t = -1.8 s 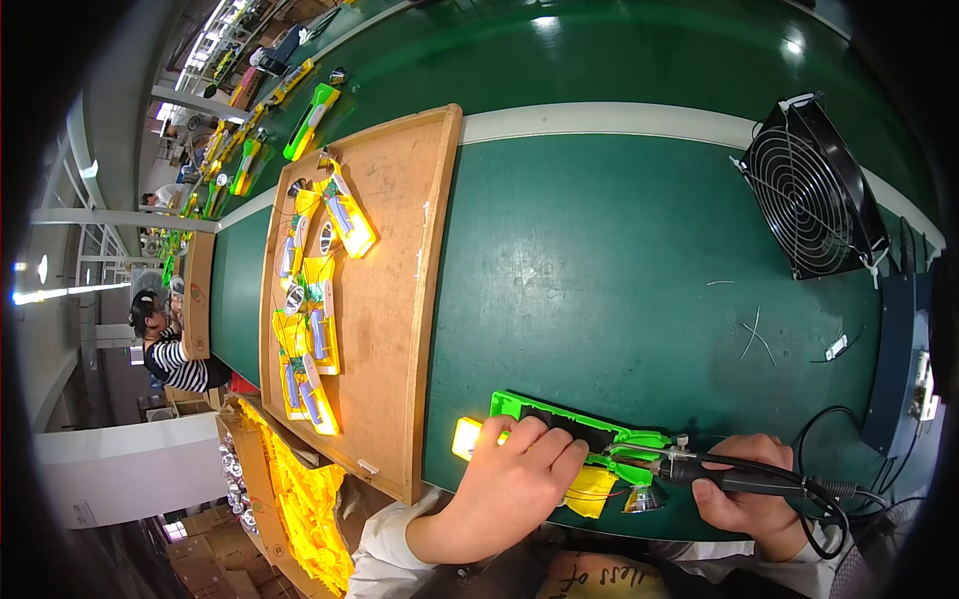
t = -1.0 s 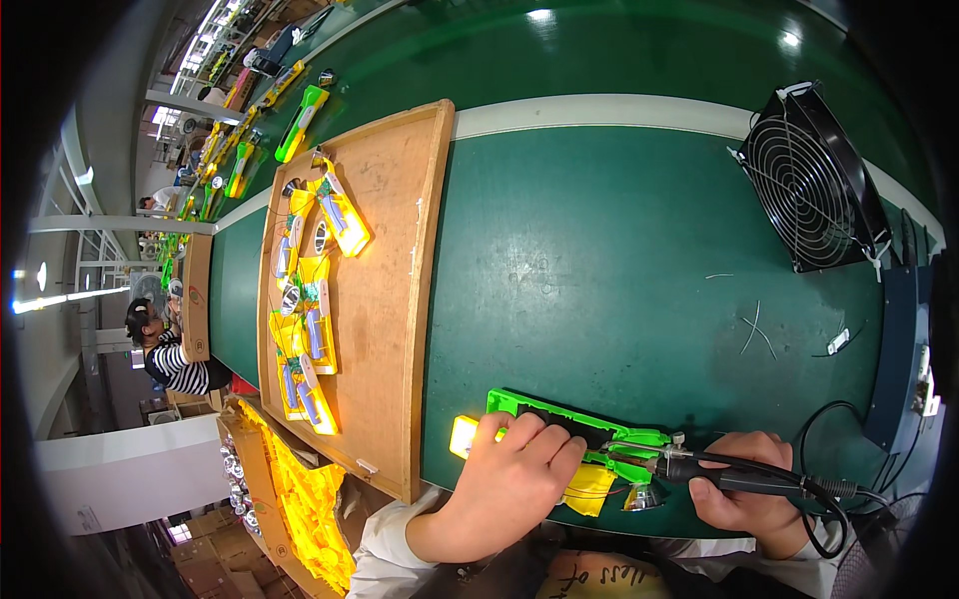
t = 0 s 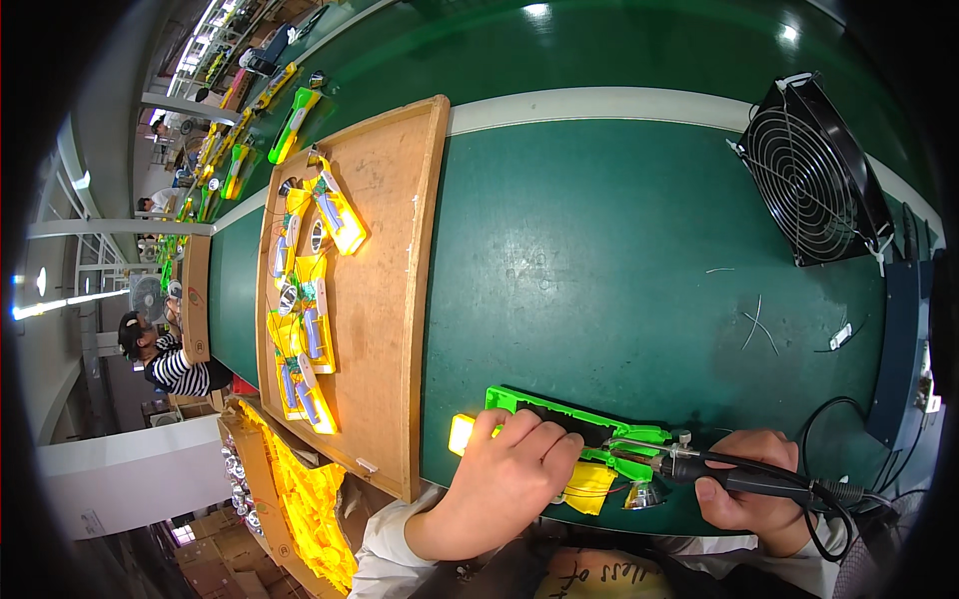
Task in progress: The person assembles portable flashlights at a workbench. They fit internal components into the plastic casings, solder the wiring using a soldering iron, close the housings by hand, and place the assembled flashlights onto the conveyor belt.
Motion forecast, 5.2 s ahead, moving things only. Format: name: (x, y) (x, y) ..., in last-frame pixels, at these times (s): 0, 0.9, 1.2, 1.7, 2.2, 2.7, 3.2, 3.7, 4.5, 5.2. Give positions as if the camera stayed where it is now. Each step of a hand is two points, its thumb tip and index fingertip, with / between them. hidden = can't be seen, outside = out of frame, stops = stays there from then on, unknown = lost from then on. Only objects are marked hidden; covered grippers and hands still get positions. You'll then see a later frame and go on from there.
soldering iron: (724, 473) (719, 474) (719, 472) (734, 478) (815, 413) (820, 391) (816, 390) (816, 388) (826, 384) (814, 378)
green flashlight casing half: (578, 422) (579, 422) (578, 422) (580, 422) (578, 428) (579, 427) (579, 427) (581, 424) (542, 470) (537, 470)
yellow flashlight half with battery and reflector: (536, 463) (536, 463) (536, 463) (536, 463) (536, 463) (536, 463) (536, 463) (536, 463) (538, 487) (537, 482)
left hand: (557, 460)/(568, 443) (559, 463)/(573, 444) (559, 465)/(573, 442) (561, 460)/(572, 443) (559, 459)/(570, 445) (556, 459)/(574, 444) (555, 463)/(574, 444) (559, 460)/(568, 447) (523, 473)/(531, 425) (531, 478)/(540, 433)
right hand: (685, 481)/(717, 456) (680, 481)/(712, 456) (682, 480)/(714, 455) (697, 484)/(732, 460) (826, 420)/(830, 396) (830, 388)/(833, 374) (823, 382)/(829, 372) (823, 381)/(827, 370) (830, 377)/(833, 366) (824, 373)/(826, 365)

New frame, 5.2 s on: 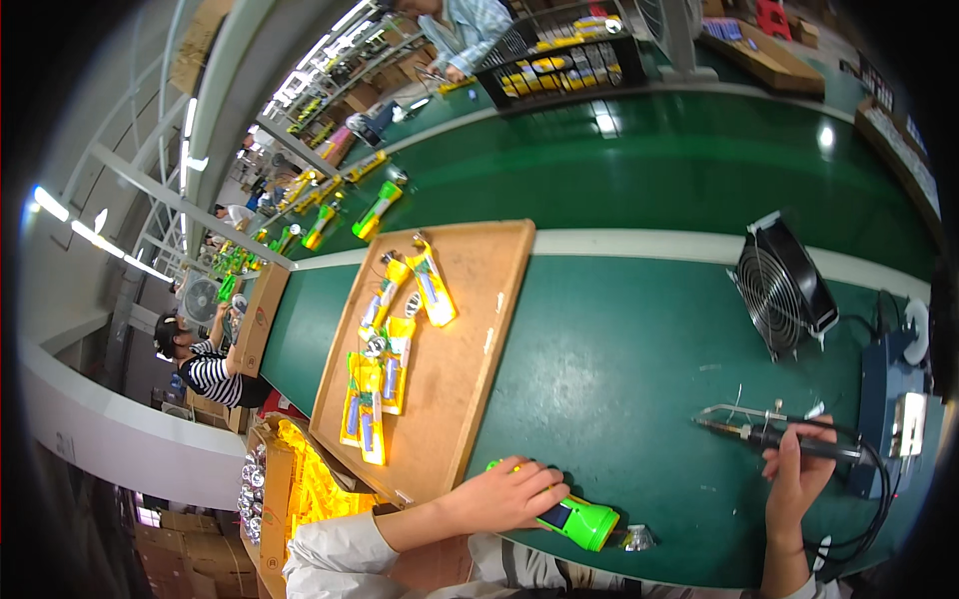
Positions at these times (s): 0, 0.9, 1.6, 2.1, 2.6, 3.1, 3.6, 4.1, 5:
soldering iron: (782, 440) (796, 421) hidden hidden (796, 409) (840, 406) (821, 411) (834, 414) (809, 423)
green flashlight casing half: (556, 509) (518, 177) (473, 181) stops
yellow flashlight half with battery and reflector: (553, 524) (523, 181) (481, 189) stops
yellow flashlight half with battery and reflector: (370, 421) (370, 421) (370, 421) (376, 404) (388, 422) (584, 495) (570, 494) (570, 494) (555, 497)
green flashlight casing half: hidden hidden (341, 395) (341, 395) (341, 395) (341, 395) (359, 387) (492, 382) (682, 492)
left hand: (547, 525)/(561, 486) (526, 187)/(511, 163) (270, 449)/(268, 444) (398, 425)/(378, 413) (400, 453)/(377, 431) (549, 501)/(567, 465) (362, 391)/(357, 391) (469, 386)/(468, 373) (629, 523)/(641, 507)
right hand: (789, 434)/(793, 430) (800, 426)/(802, 424) (809, 407)/(808, 409) (801, 400)/(806, 400) (816, 406)/(813, 416) (841, 393)/(839, 388) (826, 398)/(823, 402) (837, 406)/(835, 400) (811, 415)/(816, 414)

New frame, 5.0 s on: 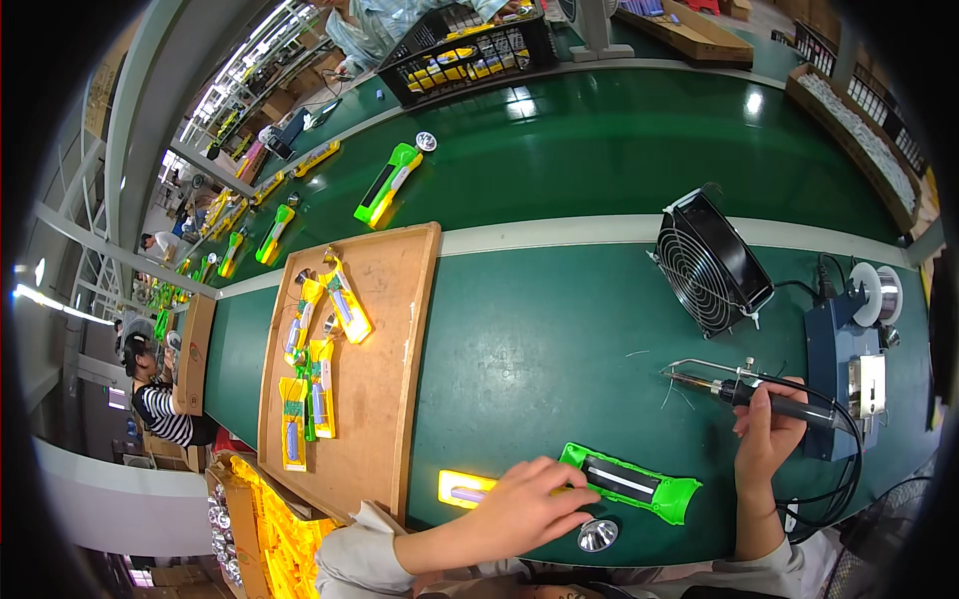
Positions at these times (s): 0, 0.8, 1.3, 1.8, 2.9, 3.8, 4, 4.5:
soldering iron: (757, 398) (752, 402) (745, 430) (747, 459) (787, 396) (764, 414) (761, 411) (750, 440)
left hand: (580, 517)/(589, 500) (565, 481)/(566, 473) (563, 482)/(557, 473) (572, 481)/(566, 473) (579, 484)/(567, 477) stops
right hand: (758, 390)/(763, 388) (754, 390)/(760, 390) (727, 439)/(756, 421) (721, 488)/(760, 461) (800, 388)/(789, 387) (758, 418)/(774, 404) (757, 409)/(770, 400) (754, 435)/(762, 424)

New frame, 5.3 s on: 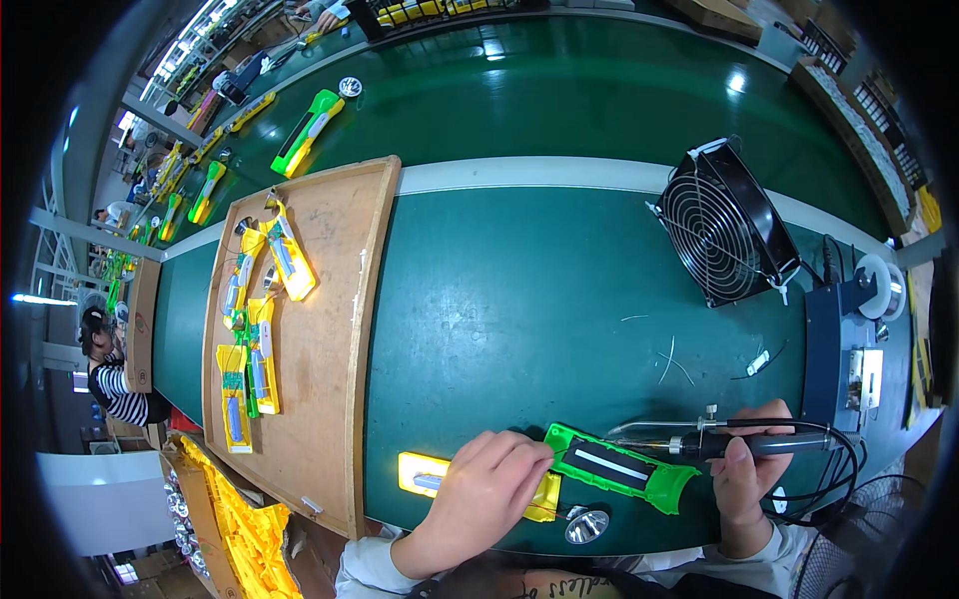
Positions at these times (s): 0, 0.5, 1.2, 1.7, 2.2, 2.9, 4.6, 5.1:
soldering iron: (727, 446) (790, 412) (793, 393) (780, 388) (773, 384) (770, 383) hidden (770, 381)
left hand: (542, 465)/(543, 455) (591, 451)/(594, 423) (590, 455)/(591, 434) (578, 449)/(591, 431) (577, 458)/(591, 429) (574, 458)/(589, 432) (577, 458)/(587, 434) (561, 451)/(565, 437)
right hand: (733, 442)/(741, 429) (803, 407)/(803, 397) (802, 385)/(801, 380) (790, 377)/(788, 375) (785, 373)/(784, 369) (781, 372)/(782, 369) unknown

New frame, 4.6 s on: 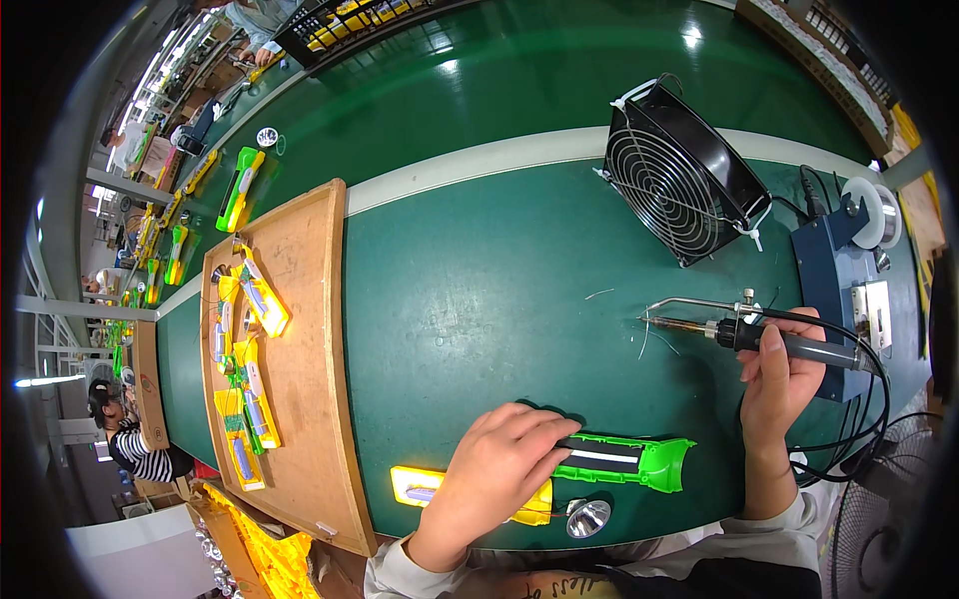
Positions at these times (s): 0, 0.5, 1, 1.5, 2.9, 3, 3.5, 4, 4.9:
left hand: (564, 450)/(570, 425) (545, 446)/(545, 432) (546, 459)/(554, 445) (548, 459)/(549, 450) (541, 463)/(552, 452) (537, 462)/(551, 453) (546, 462)/(545, 455) (549, 462)/(548, 453) (549, 470)/(554, 460)

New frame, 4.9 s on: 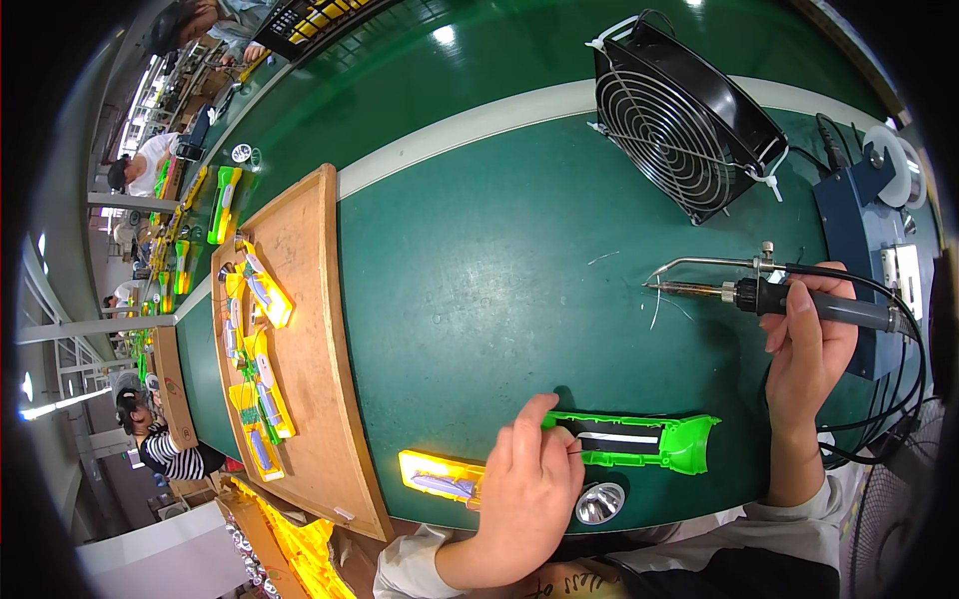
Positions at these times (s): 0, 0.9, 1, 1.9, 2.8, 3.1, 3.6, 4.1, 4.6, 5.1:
soldering iron: (788, 299) (788, 299) (790, 300) (791, 304) (776, 305) (715, 270) (605, 173) (542, 196) stops
green flashlight casing half: (626, 439) (624, 442) (625, 442) (620, 440) (579, 417) (428, 357) (388, 366) (493, 355) (563, 390) (934, 339)
left hand: (560, 451)/(562, 442) (572, 468)/(568, 463) (569, 463)/(563, 457) (566, 429)/(563, 407) (532, 429)/(525, 413) (401, 406)/(400, 376) (389, 418)/(378, 391) (436, 412)/(438, 378) (508, 455)/(486, 408) (486, 434)/(483, 413)
right hand: (797, 282)/(795, 274) (796, 284)/(796, 277) (797, 283)/(797, 275) (800, 284)/(798, 276) (793, 288)/(771, 267) (738, 253)/(719, 242) (613, 159)/(587, 172) (578, 204)/(545, 237) (599, 364)/(596, 351) unknown

